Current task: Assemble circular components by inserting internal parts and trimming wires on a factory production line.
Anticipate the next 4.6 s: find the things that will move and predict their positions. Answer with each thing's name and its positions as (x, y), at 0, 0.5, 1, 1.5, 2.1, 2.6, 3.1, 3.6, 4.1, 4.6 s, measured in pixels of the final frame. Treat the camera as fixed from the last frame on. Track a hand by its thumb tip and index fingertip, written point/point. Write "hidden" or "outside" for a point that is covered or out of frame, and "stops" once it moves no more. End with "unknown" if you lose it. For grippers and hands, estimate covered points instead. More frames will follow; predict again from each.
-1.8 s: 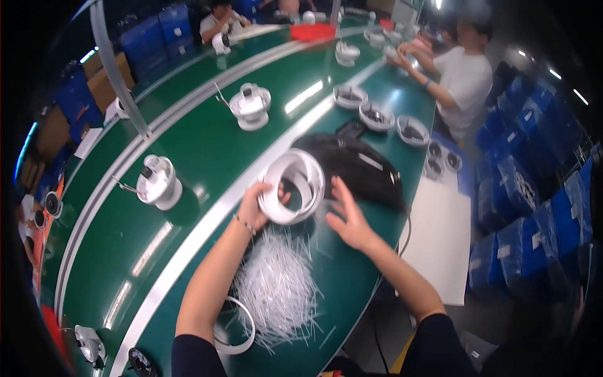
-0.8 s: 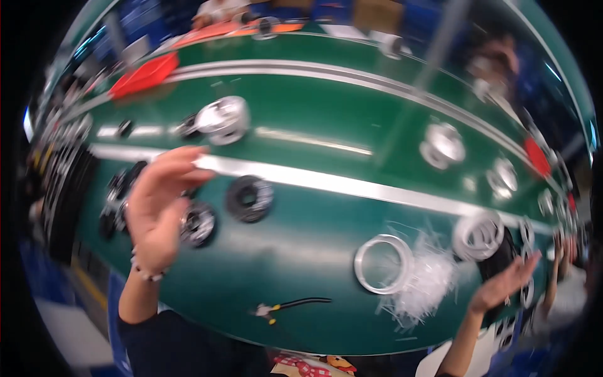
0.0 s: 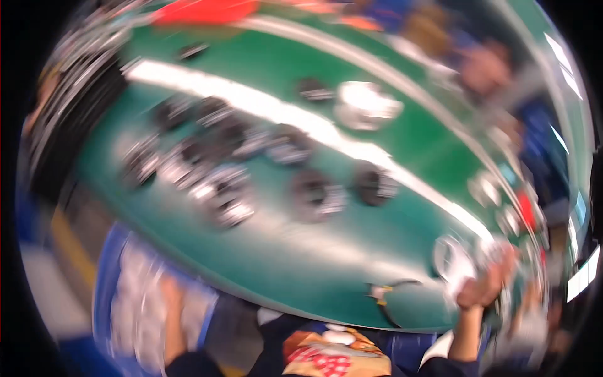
stack of white plastic rings: hidden hidden hidden hidden hidden (466, 326) (462, 309) (464, 295) (477, 288) (472, 287)
black disc with circuit board: (314, 90) (314, 90) (314, 90) (314, 90) (314, 90) (314, 90) (314, 90) (314, 90) (314, 90) (319, 116)
left hand: (185, 284)/(186, 282) (259, 266)/(255, 271) (301, 271)/(301, 271) (323, 285)/(330, 280) (420, 311)/(422, 297) (494, 320)/(486, 322) (480, 293)/(475, 300) (472, 280)/(466, 269) (476, 280)/(473, 267) (436, 144)/(441, 136)
right hand: (467, 277)/(491, 258) (439, 300)/(458, 285) (429, 297)/(441, 285) (425, 293)/(433, 287) (437, 296)/(449, 286) (469, 323)/(464, 307) (470, 322)/(466, 303) (479, 310)/(477, 301) (484, 300)/(487, 298) (485, 314)/(492, 311)

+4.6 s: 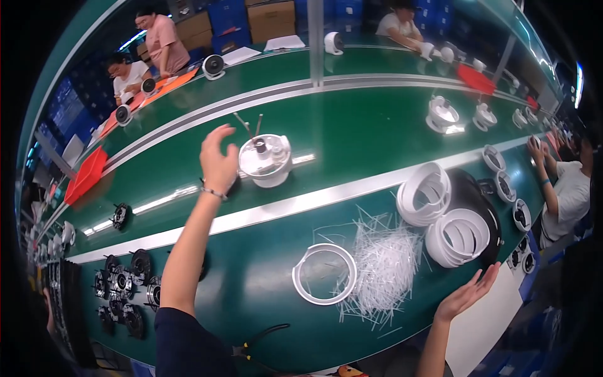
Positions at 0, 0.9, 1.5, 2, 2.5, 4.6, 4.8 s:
black and yellow cutting pliers: (253, 349) (253, 349) (253, 349) (272, 313) (333, 159) (401, 130) (371, 195)
black disc with circuit board: (177, 203) (191, 260) (194, 290) (186, 289) stops
left hand: (236, 148)/(234, 135) (178, 249)/(180, 231) (187, 283)/(184, 269) (245, 168)/(249, 154) (319, 128)/(315, 125) (364, 135)/(363, 140) (344, 179)/(339, 172)
right hand: (475, 283)/(493, 263) (303, 331)/(300, 294) (283, 369)/(265, 331) (309, 318)/(303, 293) (341, 191)/(353, 159) (399, 160)/(408, 135) (377, 223)/(383, 184)

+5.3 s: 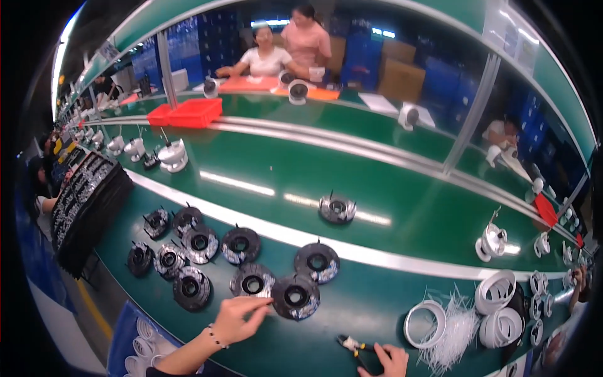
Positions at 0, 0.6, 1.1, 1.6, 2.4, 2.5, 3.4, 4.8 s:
stack of white plastic rings: hidden hidden hidden hidden (143, 330) (143, 330) hidden (484, 275)
black and yellow cutting pliers: (360, 351) (368, 337) (365, 335) (369, 335) (367, 329) stops
black disc with circuit board: (336, 208) (336, 208) (363, 217) (129, 243) (150, 289) stops
left hand: (268, 309)/(273, 301) (261, 264)/(265, 257) (355, 209)/(346, 203) (129, 240)/(120, 231) (164, 367)/(155, 362) (172, 362)/(162, 356) (161, 339)/(153, 333) (459, 266)/(465, 268)
right hand: (366, 369)/(381, 345) (370, 358)/(387, 336) (368, 354)/(385, 332) (372, 351)/(388, 329) (370, 346)/(386, 330) (363, 351)/(382, 333) outside/(308, 376) (493, 287)/(489, 273)

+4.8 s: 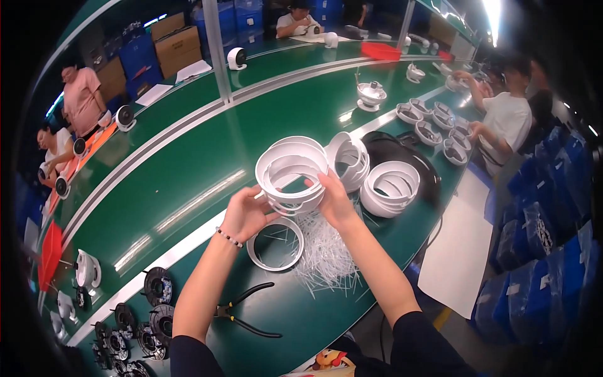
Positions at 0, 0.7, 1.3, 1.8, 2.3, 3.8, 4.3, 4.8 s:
stack of white plastic rings: outside outside outside outside outside (384, 254) (379, 230) (366, 236)
left hand: (259, 188)/(277, 180) (276, 172)/(281, 179) outside outside outside (348, 235)/(371, 239) (348, 201)/(367, 215) (161, 226)/(167, 216)
right hand: (322, 174)/(314, 160) (313, 196)/(329, 183) outside unknown

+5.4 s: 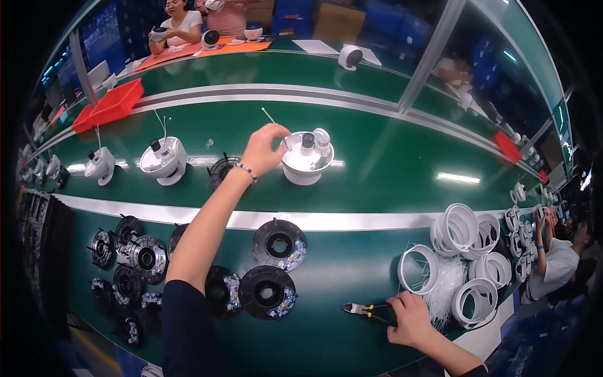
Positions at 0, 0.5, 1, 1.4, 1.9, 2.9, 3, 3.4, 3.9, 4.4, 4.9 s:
black and yellow cutting pliers: (370, 311) (331, 166) (333, 160) (343, 163) (435, 262) (324, 328) stops
single white plastic ring: (418, 270) (418, 270) (418, 270) (418, 270) (418, 270) (418, 270) (418, 270) (398, 257) (366, 268) (317, 256) (266, 261)
black disc with circuit board: (223, 172) (223, 172) (223, 172) (223, 172) (223, 172) (303, 176) (298, 169) (227, 270) (237, 266) (275, 259) (257, 270)
left hand: (283, 144)/(288, 132) (298, 135)/(295, 138) (312, 133)/(309, 136) (324, 136)/(322, 140) (416, 240)/(413, 237) (286, 167)/(284, 152) (280, 164)/(280, 151) (213, 273)/(212, 244) (220, 270)/(219, 248) (277, 268)/(269, 231) (222, 241)/(264, 231)
right hand: (391, 325)/(390, 299) (339, 192)/(352, 171) (340, 182)/(355, 167) (351, 181)/(360, 171) (441, 281)/(438, 243) (364, 340)/(372, 308) (386, 301)/(401, 276) (379, 284)/(384, 283) (358, 302)/(374, 241) (314, 282)/(330, 221) (265, 315)/(296, 210)

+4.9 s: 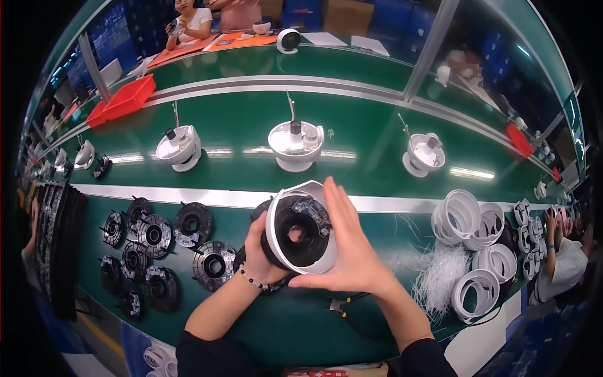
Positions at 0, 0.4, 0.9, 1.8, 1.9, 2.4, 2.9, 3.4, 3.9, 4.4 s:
black and yellow cutting pliers: (345, 306) (345, 306) (345, 306) (345, 306) (345, 306) (345, 306) (302, 314) (357, 309) (289, 268) (259, 264)
single white plastic ring: (301, 228) (295, 231) (259, 232) (215, 217) (215, 182) (236, 152) (222, 148) stops
black disc with circuit board: (298, 231) (291, 231) (251, 230) (210, 217) (211, 183) (235, 153) (221, 148) stops
white round housing with wires: (296, 144) (296, 144) (296, 144) (296, 144) (296, 144) (296, 144) (291, 141) (232, 215) (204, 272) (186, 268)
left hand: (260, 211)/(299, 203) (254, 203)/(294, 202) (233, 200)/(271, 200) (186, 189)/(225, 187) (186, 159)/(221, 159) (222, 144)/(223, 142) (284, 138)/(281, 131) (218, 199)/(232, 173) (205, 252)/(212, 241) (187, 239)/(190, 235)
right hand: (296, 280)/(333, 182) (292, 281)/(322, 187) (265, 277)/(271, 187) (215, 271)/(246, 192) (226, 282)/(257, 213) (265, 343)/(280, 300) (273, 348)/(275, 315) (279, 363)/(313, 298) (254, 307)/(257, 259) (222, 294)/(219, 250)

